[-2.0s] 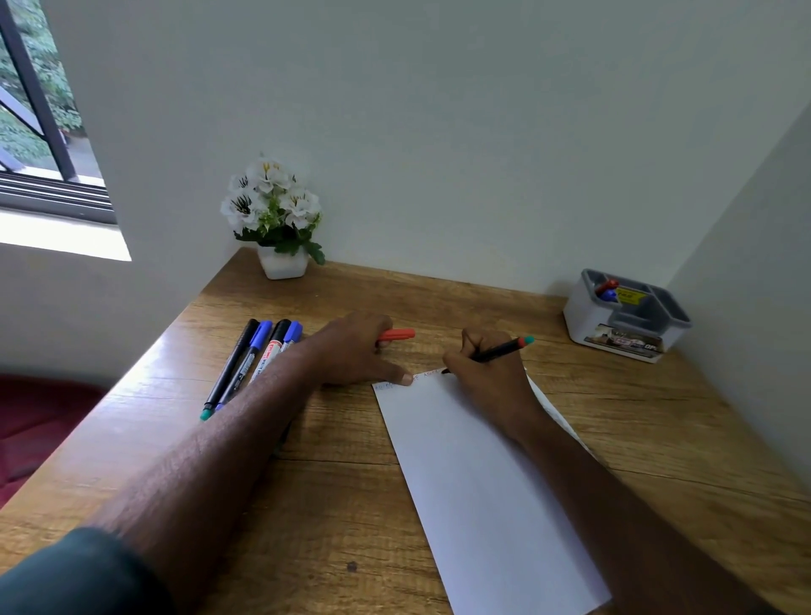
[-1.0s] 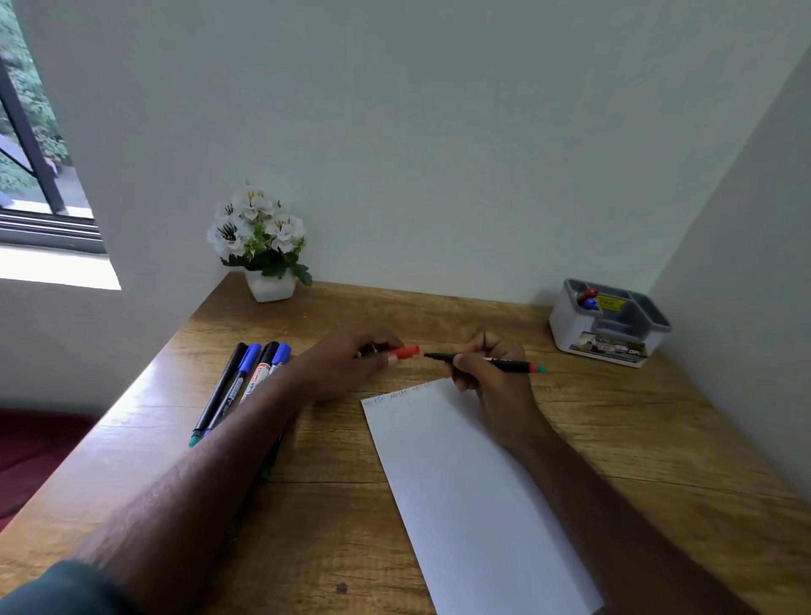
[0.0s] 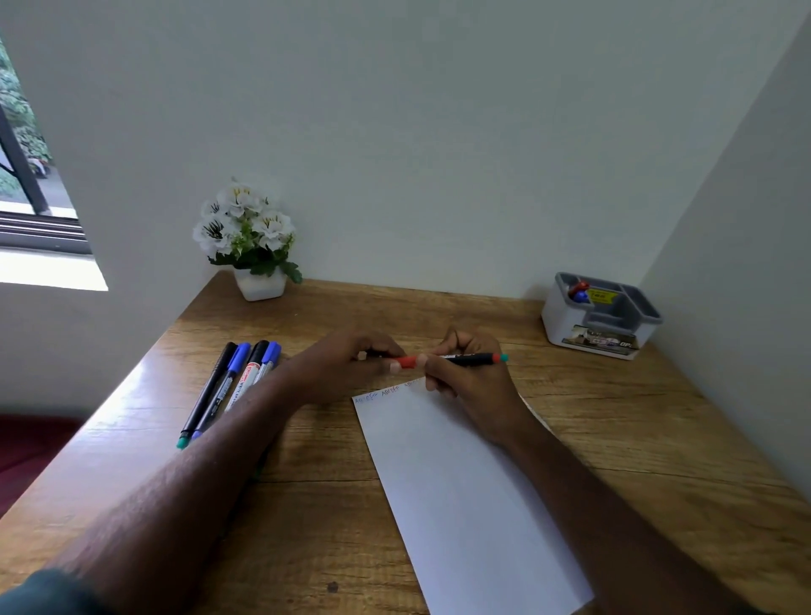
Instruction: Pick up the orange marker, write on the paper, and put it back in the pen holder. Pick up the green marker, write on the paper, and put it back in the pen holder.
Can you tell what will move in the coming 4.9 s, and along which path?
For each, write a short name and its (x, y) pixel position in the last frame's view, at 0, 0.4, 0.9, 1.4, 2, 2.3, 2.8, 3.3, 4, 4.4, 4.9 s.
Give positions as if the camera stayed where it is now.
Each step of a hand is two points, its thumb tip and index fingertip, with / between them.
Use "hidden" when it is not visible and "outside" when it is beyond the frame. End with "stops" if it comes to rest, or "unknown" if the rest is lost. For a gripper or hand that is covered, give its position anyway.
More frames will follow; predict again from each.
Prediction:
orange marker: (459, 360) (452, 350) (535, 257) (597, 283) (589, 286) stops
green marker: (259, 456) (259, 456) (259, 456) (259, 456) (259, 456) (259, 456) (259, 456) (346, 371) (436, 341) (481, 353) (472, 371)
green marker cap: hidden hidden hidden hidden hidden hidden hidden (338, 310) (372, 318) (389, 356) (376, 361)
left hand: (398, 363)/(411, 362) (402, 355)/(416, 356) (486, 338)/(468, 343) (545, 317)/(532, 320) (507, 315)/(496, 318) (417, 323)/(400, 332) (254, 362)/(224, 369) (314, 333)/(306, 342) (359, 309)/(364, 323) (385, 345)/(392, 352) (394, 372)/(395, 369)
right hand: (418, 357)/(434, 366) (407, 356)/(418, 353) (551, 284)/(535, 291) (612, 270)/(611, 266) (598, 282)/(583, 267) (450, 317)/(444, 319) (271, 374)/(296, 367) (341, 316)/(340, 324) (441, 342)/(422, 326) (447, 344)/(457, 357) (430, 374)/(430, 372)

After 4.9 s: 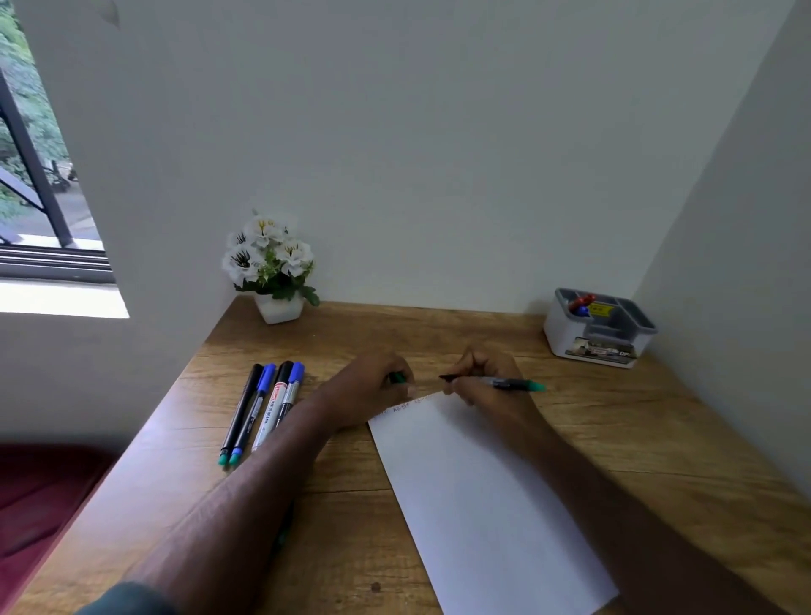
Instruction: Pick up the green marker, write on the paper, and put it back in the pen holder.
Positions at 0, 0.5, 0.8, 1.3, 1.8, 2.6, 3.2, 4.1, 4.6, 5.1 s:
green marker cap: (395, 377) (402, 389) stops
right hand: (448, 387)/(448, 385) (451, 388)/(467, 392) (450, 387)/(468, 391) (447, 385)/(469, 389) (450, 383)/(473, 389) (451, 384)/(472, 388) (452, 382)/(475, 390) (456, 382)/(477, 385) stops

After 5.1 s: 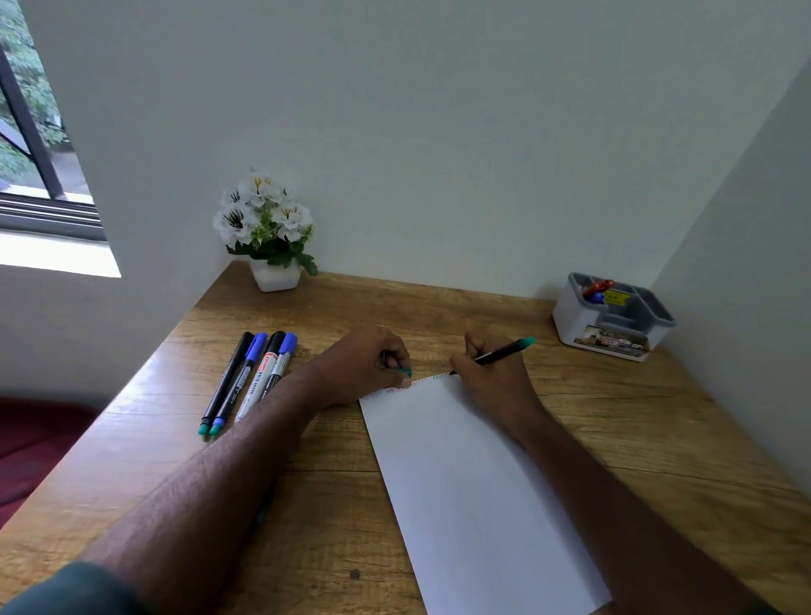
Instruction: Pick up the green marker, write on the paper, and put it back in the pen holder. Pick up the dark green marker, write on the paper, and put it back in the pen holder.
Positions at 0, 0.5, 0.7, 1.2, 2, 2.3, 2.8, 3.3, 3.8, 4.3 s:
green marker: (493, 355) (502, 351) (490, 352) (483, 354) (457, 339) (515, 289) (653, 264) (605, 277) (595, 284) (595, 284)
green marker cap: (402, 369) (390, 367) (400, 347) (409, 352) (415, 352) (487, 331) (678, 254) hidden hidden hidden
left hand: (409, 380)/(410, 369) (392, 369)/(396, 362) (396, 346)/(407, 346) (407, 351)/(419, 355) (420, 352)/(430, 359) (438, 340)/(438, 349) (546, 329)/(540, 328) (534, 318)/(530, 317) (414, 334)/(418, 341) (261, 360)/(254, 373)
right hand: (458, 361)/(481, 364) (469, 344)/(473, 349) (462, 350)/(464, 356) (452, 354)/(457, 361) (426, 361)/(432, 350) (500, 303)/(485, 296) (659, 266)/(659, 252) (632, 284)/(604, 264) (472, 333)/(461, 330) (269, 433)/(301, 414)

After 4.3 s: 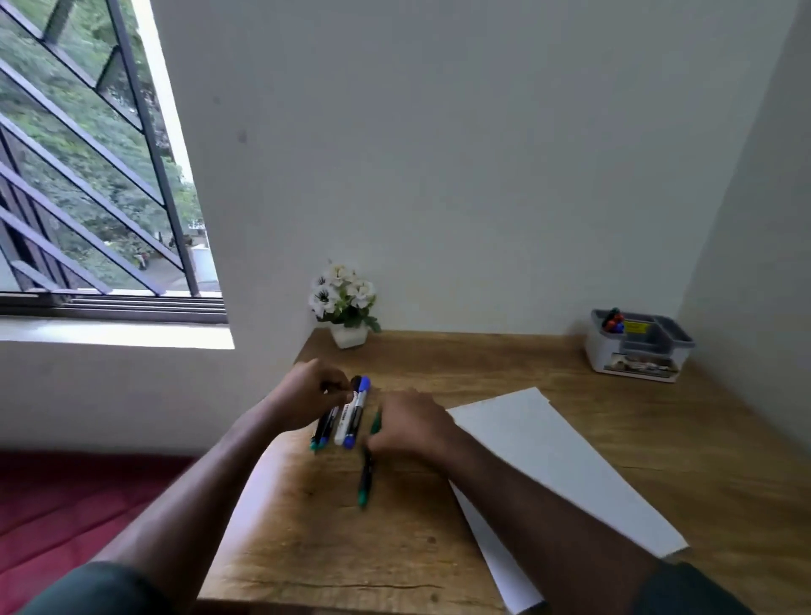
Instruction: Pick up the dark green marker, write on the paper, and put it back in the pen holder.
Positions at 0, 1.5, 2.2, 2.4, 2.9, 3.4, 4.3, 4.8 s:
dark green marker: (369, 462) (548, 351) (544, 373) stops
dark green marker cap: (376, 425) (475, 368) (474, 380) (474, 379) (473, 379) (473, 379) (473, 379) (463, 374)
left hand: (348, 395)/(346, 402) (468, 364)/(469, 377) (490, 396)/(465, 376) (491, 395)/(466, 369) (491, 395)/(465, 369) (490, 396)/(464, 375) (490, 394)/(464, 374) (483, 392)/(456, 365)
right hand: (360, 445)/(381, 430) (547, 366)/(529, 354) (517, 391)/(524, 394) (518, 388)/(526, 394) (513, 387)/(524, 391) (514, 384)/(525, 391) (514, 384)/(527, 391) (516, 386)/(531, 389)

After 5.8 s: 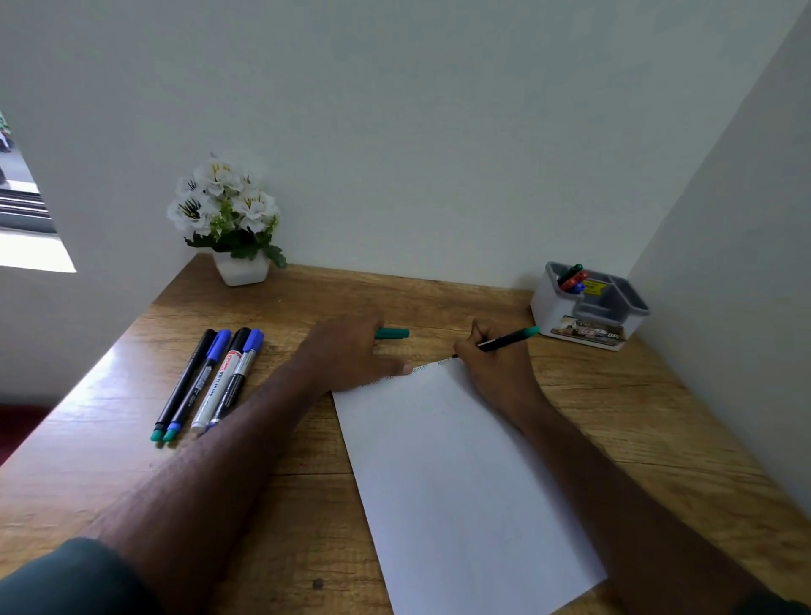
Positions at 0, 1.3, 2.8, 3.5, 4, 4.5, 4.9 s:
dark green marker: (498, 341) (501, 342) (486, 348) (490, 337) (501, 299) (649, 251) (668, 301)
dark green marker cap: (392, 332) (413, 353) (421, 345) (441, 341) (456, 314) (685, 265) (675, 278)
left hand: (413, 360)/(382, 322) (413, 353)/(413, 356) (419, 346)/(426, 347) (436, 341)/(443, 344) (455, 323)/(453, 325) (537, 326)/(528, 319) (571, 337)/(566, 330)
right hand: (459, 348)/(475, 357) (466, 349)/(482, 361) (441, 348)/(455, 352) (479, 300)/(459, 338) (458, 316)/(452, 320) (674, 263)/(676, 244) (698, 299)/(691, 284)

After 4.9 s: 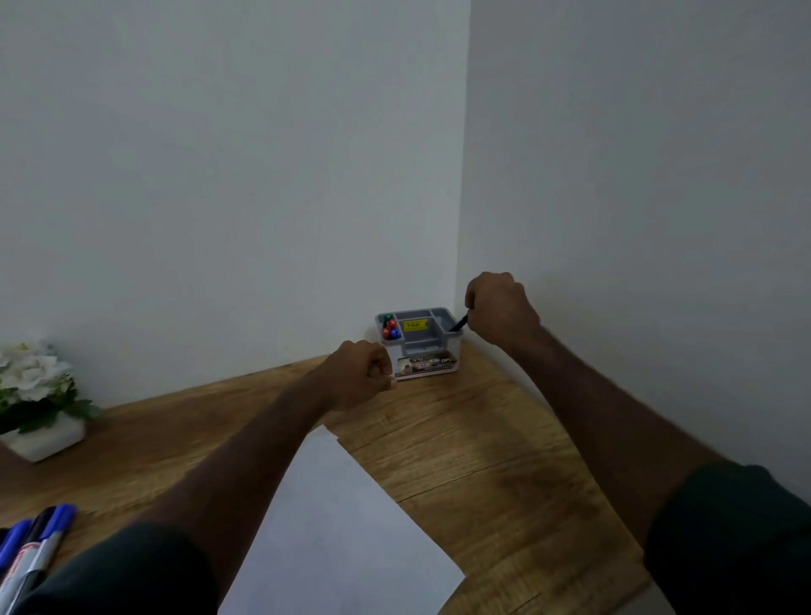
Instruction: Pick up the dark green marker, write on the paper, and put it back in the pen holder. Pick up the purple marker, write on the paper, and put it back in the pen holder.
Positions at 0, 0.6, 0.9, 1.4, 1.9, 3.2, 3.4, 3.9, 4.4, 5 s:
dark green marker cap: (451, 305) (454, 320) (455, 326) stops
purple marker: (41, 558) (41, 558) (37, 567) (31, 583) (84, 521) (294, 445) (295, 474) (244, 475) (215, 495) (230, 486)
purple marker cap: (58, 521) (58, 521) (58, 520) (58, 517) (87, 502) (153, 490) (173, 487) (181, 479) (168, 485) (169, 484)
left hand: (395, 382)/(389, 376) (351, 389)/(343, 387) (217, 446)/(207, 458) outside outside (155, 503)/(158, 503) (190, 528)/(161, 507) (181, 523)/(160, 506) (171, 531)/(152, 515) (172, 530)/(151, 517)
right hand: (479, 313)/(473, 303) (415, 335)/(410, 333) (259, 437)/(254, 442) outside (49, 558)/(69, 529) (243, 457)/(236, 471) (242, 484)/(241, 512) (181, 520)/(201, 525) (133, 550)/(175, 547) (150, 541)/(195, 535)

